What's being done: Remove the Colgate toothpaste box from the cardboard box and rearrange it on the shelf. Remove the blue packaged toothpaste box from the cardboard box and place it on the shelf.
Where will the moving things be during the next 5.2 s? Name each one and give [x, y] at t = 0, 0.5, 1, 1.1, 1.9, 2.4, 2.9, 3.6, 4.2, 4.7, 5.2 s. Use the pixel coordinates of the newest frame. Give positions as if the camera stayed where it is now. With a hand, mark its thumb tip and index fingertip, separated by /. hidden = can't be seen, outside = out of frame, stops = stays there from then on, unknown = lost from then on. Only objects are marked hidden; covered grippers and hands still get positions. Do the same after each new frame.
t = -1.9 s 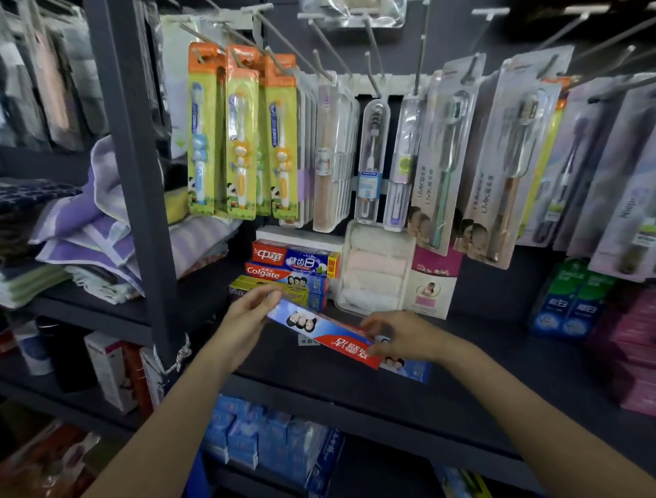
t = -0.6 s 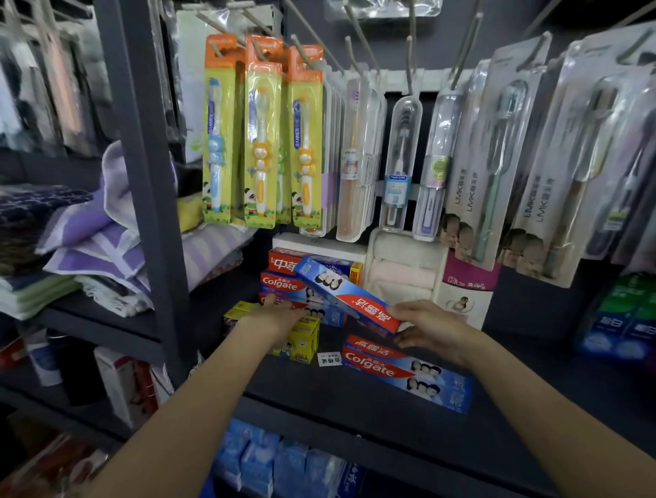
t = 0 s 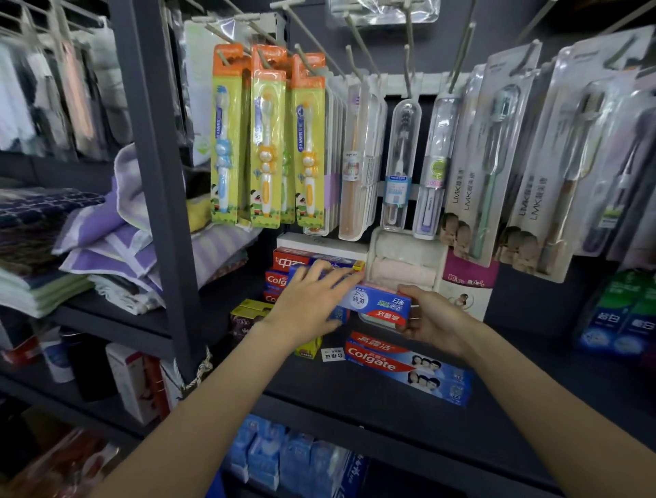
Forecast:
red and blue Colgate toothpaste box: [351, 296] [321, 289] [335, 298] [319, 302] [326, 321] stops
red and blue Colgate toothpaste box: [407, 368] [407, 368] [407, 368] [407, 368] [396, 365] [346, 305] [294, 297] hidden hidden [300, 301] [300, 301]
red and dark blue Zhonghua toothpaste box: hidden hidden hidden hidden hidden hidden hidden outside outside outside [580, 494]
left hand: [345, 309]/[361, 261] [330, 319]/[335, 289] [291, 327]/[296, 299] [298, 338]/[302, 305] [303, 337]/[313, 304] [300, 341]/[313, 303] [297, 339]/[315, 300] outside outside outside [458, 444]/[478, 381]
right hand: [393, 286]/[387, 300] [380, 307]/[369, 311] [374, 308]/[385, 296] [360, 310]/[366, 298] [408, 386]/[427, 374] [365, 311]/[377, 302] [338, 299]/[334, 289] outside outside outside outside/[641, 493]

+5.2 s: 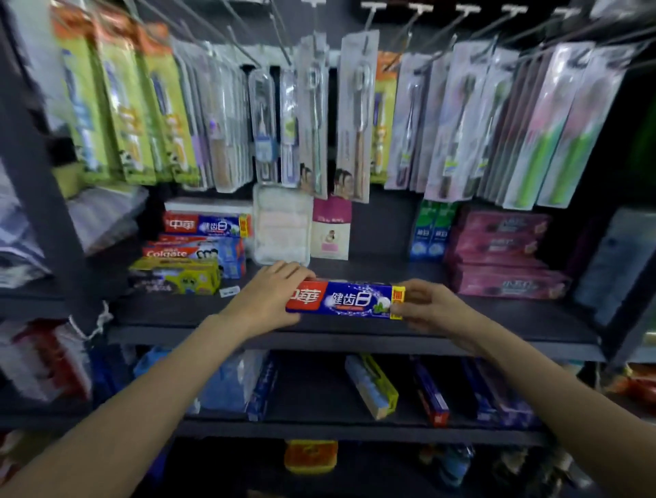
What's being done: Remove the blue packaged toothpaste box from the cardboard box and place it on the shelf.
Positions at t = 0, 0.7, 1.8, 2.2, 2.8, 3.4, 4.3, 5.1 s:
red and dark blue Zhonghua toothpaste box: [344, 299] [206, 231] hidden hidden hidden [204, 228] stops
pink baking soda toothpaste box: outside outside outside outside outside [355, 375] [519, 243] [513, 241]
left hand: [305, 310]/[316, 271] [185, 293]/[168, 266] outside outside outside [346, 385]/[356, 363] [460, 250]/[459, 228] [426, 341]/[436, 332]
right hand: [390, 315]/[393, 305] [241, 237]/[247, 232] outside outside outside/[337, 479] [404, 331]/[387, 358] [520, 289]/[516, 255] [446, 330]/[434, 326]

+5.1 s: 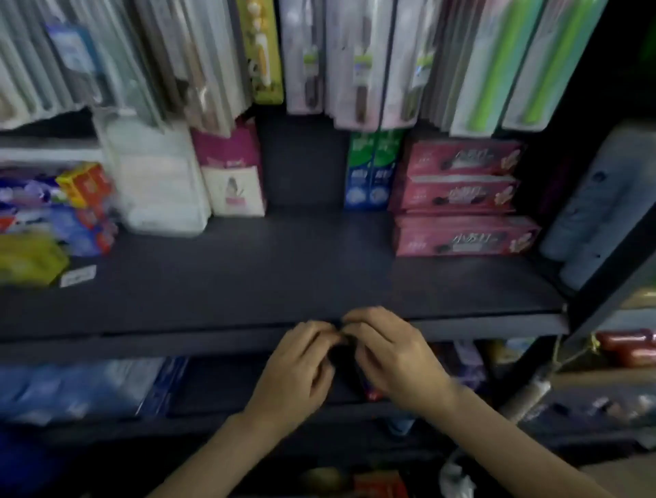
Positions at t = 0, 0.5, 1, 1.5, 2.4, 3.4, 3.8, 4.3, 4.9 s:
left hand: [331, 346]/[345, 332] outside outside outside outside outside outside outside [30, 479]/[36, 454]
right hand: [358, 329]/[344, 323] outside outside outside outside/[25, 291] outside outside outside [63, 477]/[70, 481]

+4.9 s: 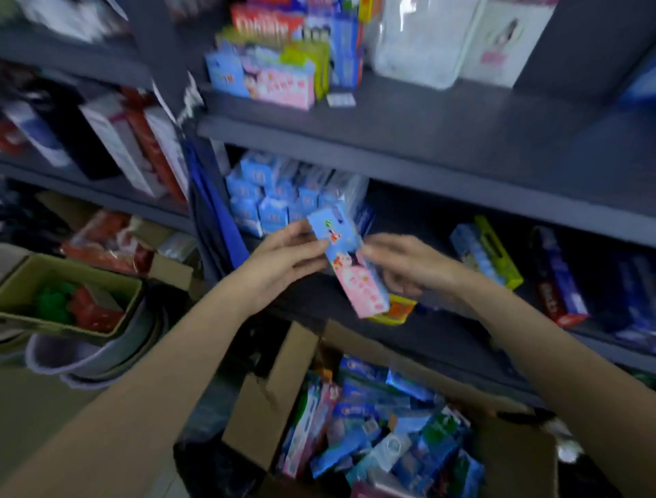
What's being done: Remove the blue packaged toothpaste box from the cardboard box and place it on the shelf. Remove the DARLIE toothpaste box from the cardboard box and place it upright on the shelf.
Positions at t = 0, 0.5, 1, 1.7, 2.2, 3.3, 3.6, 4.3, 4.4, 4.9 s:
blue and pink children's toothpaste box: [348, 261] [286, 85] [253, 85] stops
green and blue DARLIE toothpaste box: [435, 444] [435, 444] [435, 444] [435, 444] [433, 440] outside outside outside outside outside
left hand: [326, 245]/[331, 228] [230, 131]/[230, 122] [285, 239]/[293, 229] [365, 410]/[369, 408] [391, 438]/[393, 430] outside [653, 87]/outside [624, 107]/[626, 82] [622, 107]/[622, 81] [600, 109]/[605, 86]
right hand: [353, 253]/[353, 259] [317, 100]/[329, 79] [340, 137]/[327, 126] [448, 424]/[437, 396] [428, 419]/[420, 407] outside outside outside outside [644, 102]/outside

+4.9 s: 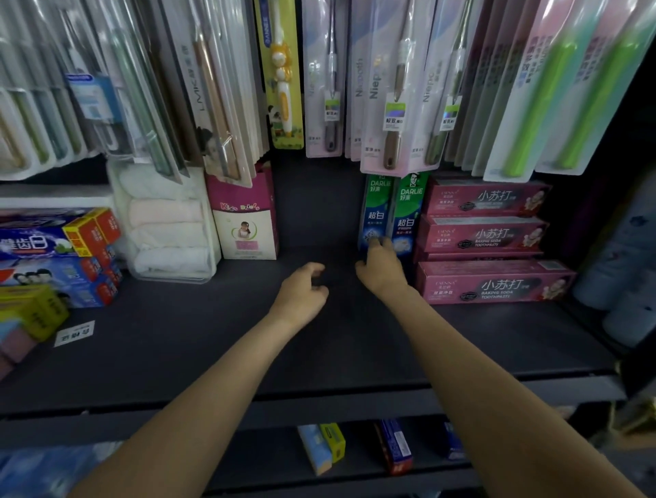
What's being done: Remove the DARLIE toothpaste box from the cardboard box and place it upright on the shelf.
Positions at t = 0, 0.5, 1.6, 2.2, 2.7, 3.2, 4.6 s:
green and blue DARLIE toothpaste box: hidden outside outside outside outside [315, 356] [378, 211]
green and blue DARLIE toothpaste box: outside outside outside outside outside [451, 337] [409, 218]
left hand: [321, 286]/[324, 263] outside outside outside outside [332, 322]/[305, 239] [384, 235]/[368, 210]
right hand: [362, 263]/[370, 242] outside outside outside outside [454, 299]/[443, 230] [406, 261]/[397, 224]

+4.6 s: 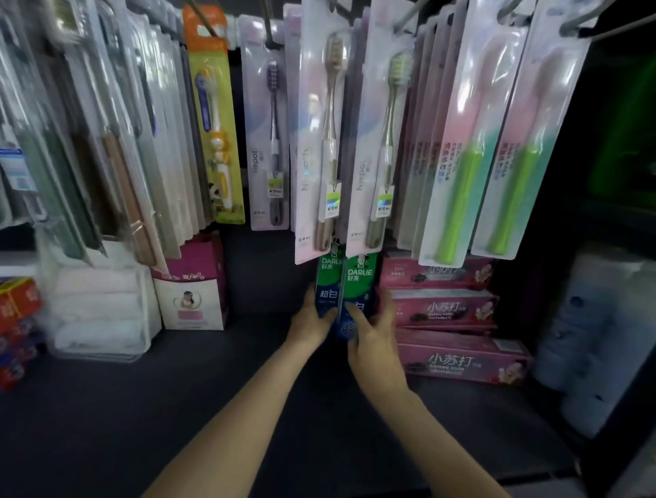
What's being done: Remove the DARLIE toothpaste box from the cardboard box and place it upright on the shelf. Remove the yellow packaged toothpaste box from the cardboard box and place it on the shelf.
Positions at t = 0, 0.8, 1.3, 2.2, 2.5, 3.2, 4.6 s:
left hand: [336, 306]/[321, 279] [331, 325]/[333, 306] [318, 334]/[321, 311] [289, 377]/[287, 339] [281, 375]/[279, 339] [308, 374]/[308, 341] outside
right hand: [356, 337]/[347, 296] [352, 336]/[349, 300] [345, 344]/[345, 319] [355, 328]/[356, 278] [363, 295]/[358, 270] [361, 327]/[354, 292] outside

